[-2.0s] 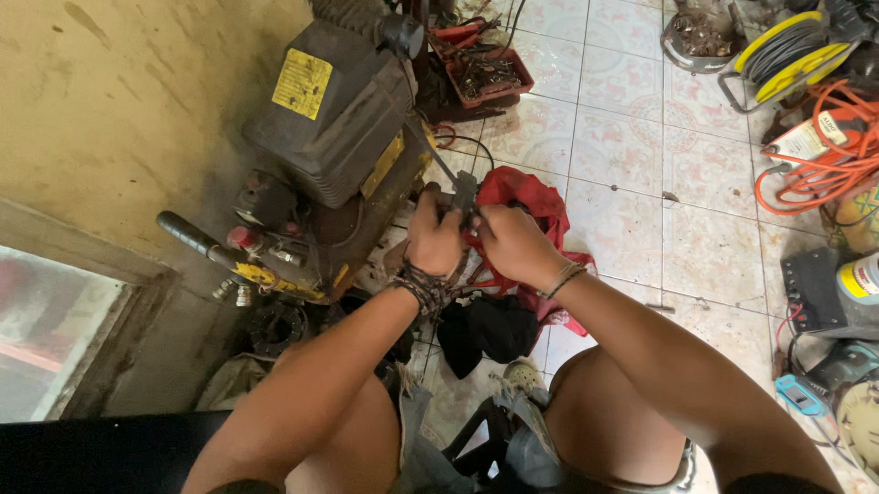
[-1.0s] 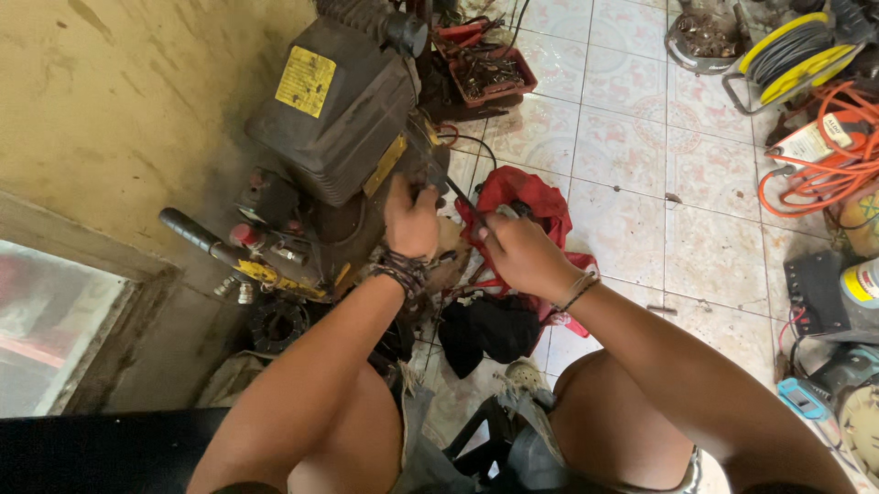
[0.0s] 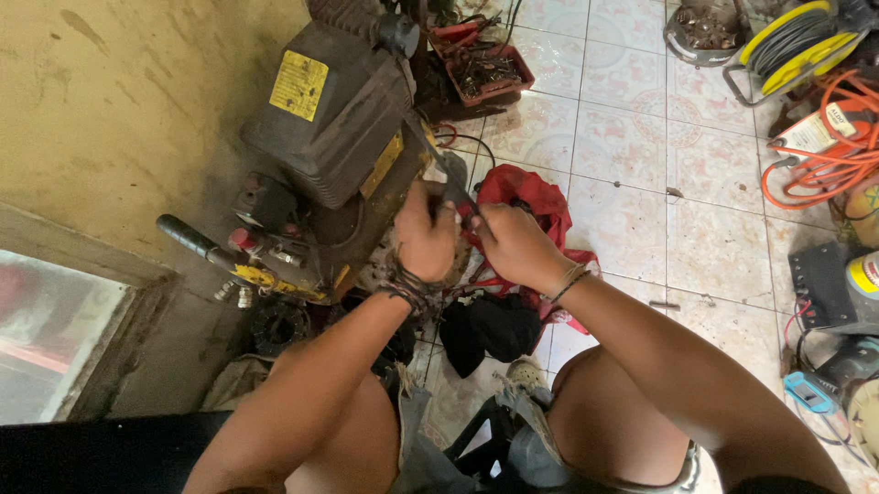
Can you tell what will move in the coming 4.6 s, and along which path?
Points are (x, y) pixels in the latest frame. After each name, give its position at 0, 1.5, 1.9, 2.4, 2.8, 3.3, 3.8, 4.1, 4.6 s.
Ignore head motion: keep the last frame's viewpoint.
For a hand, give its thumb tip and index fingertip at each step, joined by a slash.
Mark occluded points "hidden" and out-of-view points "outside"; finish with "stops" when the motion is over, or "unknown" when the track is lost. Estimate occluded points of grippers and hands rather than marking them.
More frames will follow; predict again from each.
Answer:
long metal file with red handle: (441, 163) (440, 161) (429, 173) (438, 169) (441, 161) (427, 177) (428, 176) (435, 170) (430, 175)
curved dark grey brake shoe: (452, 184) (458, 189) (415, 165) (433, 174) (457, 187) (411, 165) (412, 166) (444, 189) (423, 177)
left hand: (446, 202)/(444, 196) (449, 208)/(449, 202) (411, 187)/(408, 178) (432, 191)/(426, 184) (453, 208)/(450, 202) (405, 185)/(404, 182) (411, 190)/(409, 187) (437, 204)/(437, 201) (420, 191)/(421, 189)
right hand: (473, 219)/(484, 233) (473, 224)/(483, 234) (475, 234)/(487, 246) (474, 228)/(484, 241) (472, 220)/(483, 231) (470, 238)/(484, 250) (472, 241)/(486, 251) (467, 228)/(478, 240) (467, 233)/(479, 245)

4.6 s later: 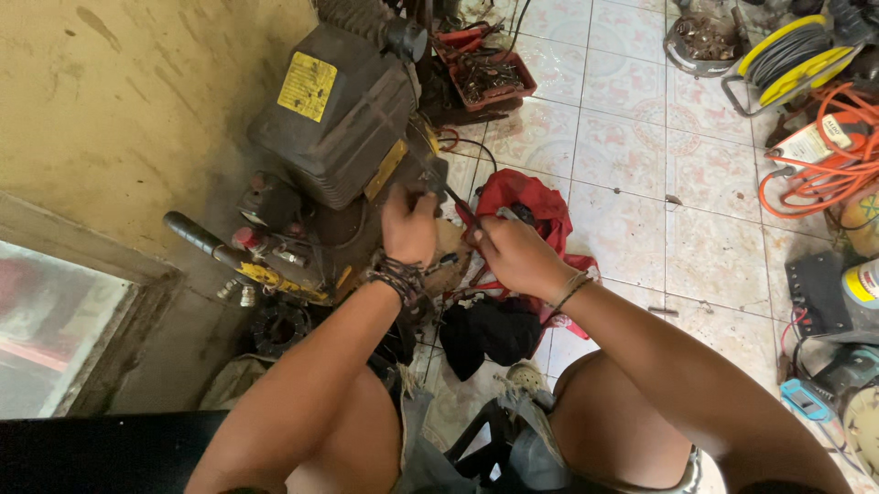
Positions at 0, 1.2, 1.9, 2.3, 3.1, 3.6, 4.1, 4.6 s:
curved dark grey brake shoe: (430, 180) (451, 189) (443, 184) (442, 182) (450, 190) (417, 169) (439, 180) (457, 197)
left hand: (427, 194)/(428, 192) (446, 204)/(444, 199) (436, 201)/(434, 196) (437, 198)/(435, 194) (443, 201)/(444, 197) (415, 196)/(415, 199) (435, 195)/(433, 196) (445, 209)/(448, 209)

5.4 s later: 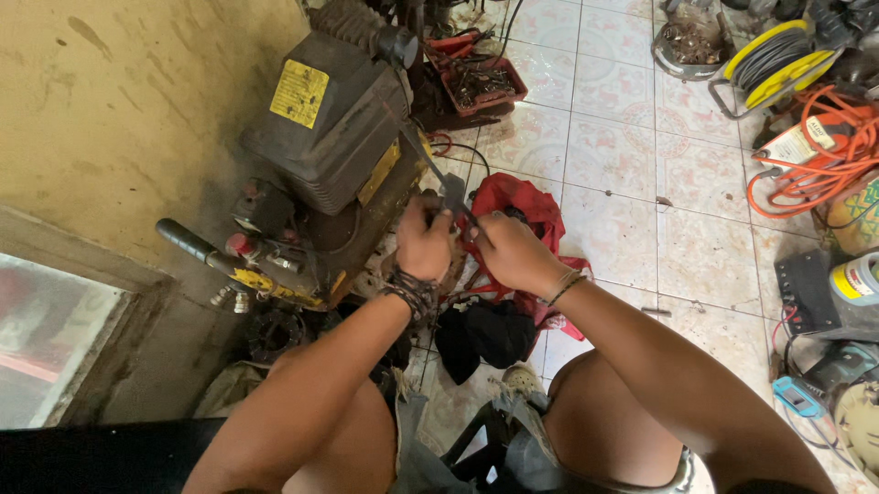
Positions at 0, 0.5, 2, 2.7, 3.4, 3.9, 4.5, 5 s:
curved dark grey brake shoe: (450, 196) (460, 198) (467, 205) (467, 205) (464, 200) (420, 174) (406, 170) (424, 175)
left hand: (441, 207)/(441, 205) (450, 217)/(448, 211) (463, 220)/(457, 211) (463, 220)/(458, 216) (455, 217)/(458, 215) (419, 193)/(417, 190) (402, 190)/(403, 195) (418, 191)/(419, 192)
right hand: (469, 232)/(479, 245) (468, 229)/(479, 240) (483, 229)/(491, 242) (482, 229)/(490, 242) (472, 227)/(486, 239) (470, 236)/(482, 253) (469, 247)/(486, 262) (463, 232)/(476, 250)

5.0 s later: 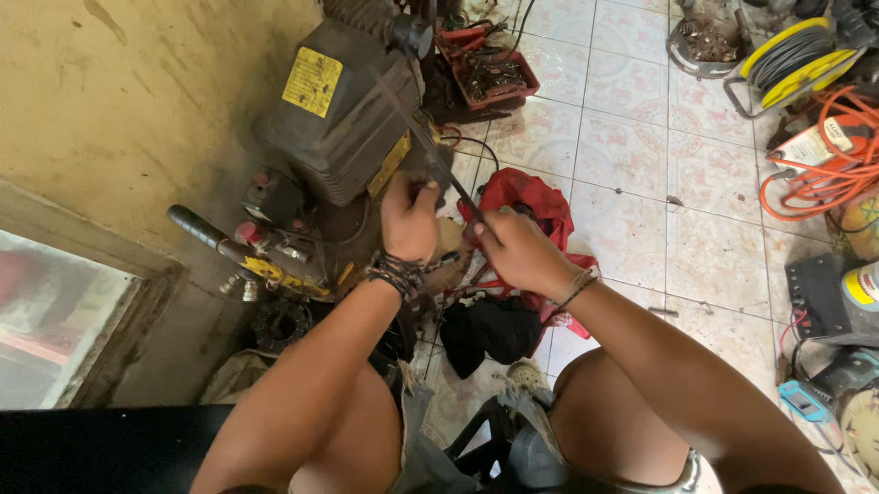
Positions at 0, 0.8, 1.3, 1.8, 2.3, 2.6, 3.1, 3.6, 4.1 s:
curved dark grey brake shoe: (435, 167) (418, 160) (470, 187) (466, 191) (420, 161) (468, 192) (419, 157) (428, 161) (473, 193)
left hand: (430, 184)/(430, 185) (410, 179)/(414, 182) (459, 204)/(461, 201) (455, 204)/(457, 202) (410, 185)/(414, 184) (458, 207)/(461, 204) (405, 177)/(410, 179) (420, 183)/(422, 180) (464, 215)/(463, 208)
right hand: (474, 227)/(486, 244) (483, 239)/(500, 259) (484, 219)/(497, 239) (480, 223)/(493, 238) (483, 238)/(498, 255) (480, 222)/(492, 239) (479, 235)/(494, 253) (479, 237)/(494, 252) (483, 221)/(493, 236)

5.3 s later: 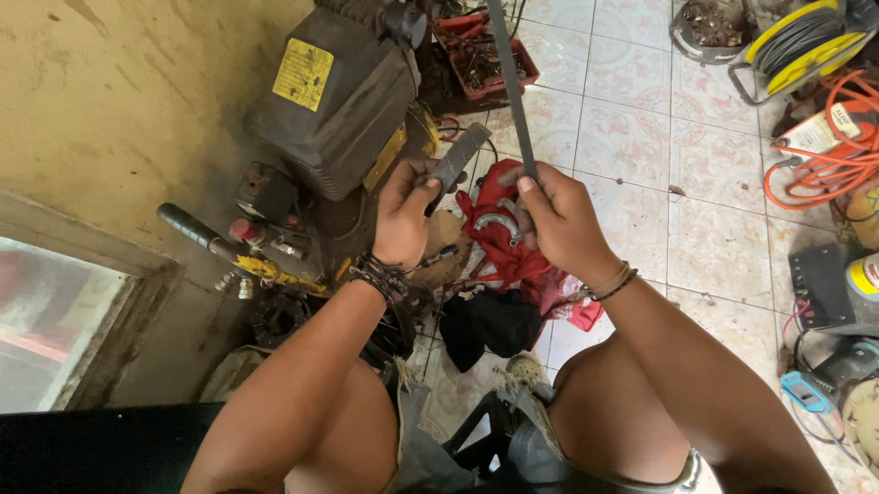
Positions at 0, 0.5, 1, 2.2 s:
long metal file with red handle: (514, 96) (519, 95) (525, 97) (447, 123)
curved dark grey brake shoe: (455, 161) (482, 174) (486, 173) (443, 155)
left hand: (425, 183)/(436, 178) (457, 193)/(469, 189) (458, 198)/(473, 190) (434, 176)/(435, 166)
right hand: (529, 182)/(504, 187) (532, 181)/(507, 185) (534, 181)/(509, 186) (506, 209)/(480, 164)

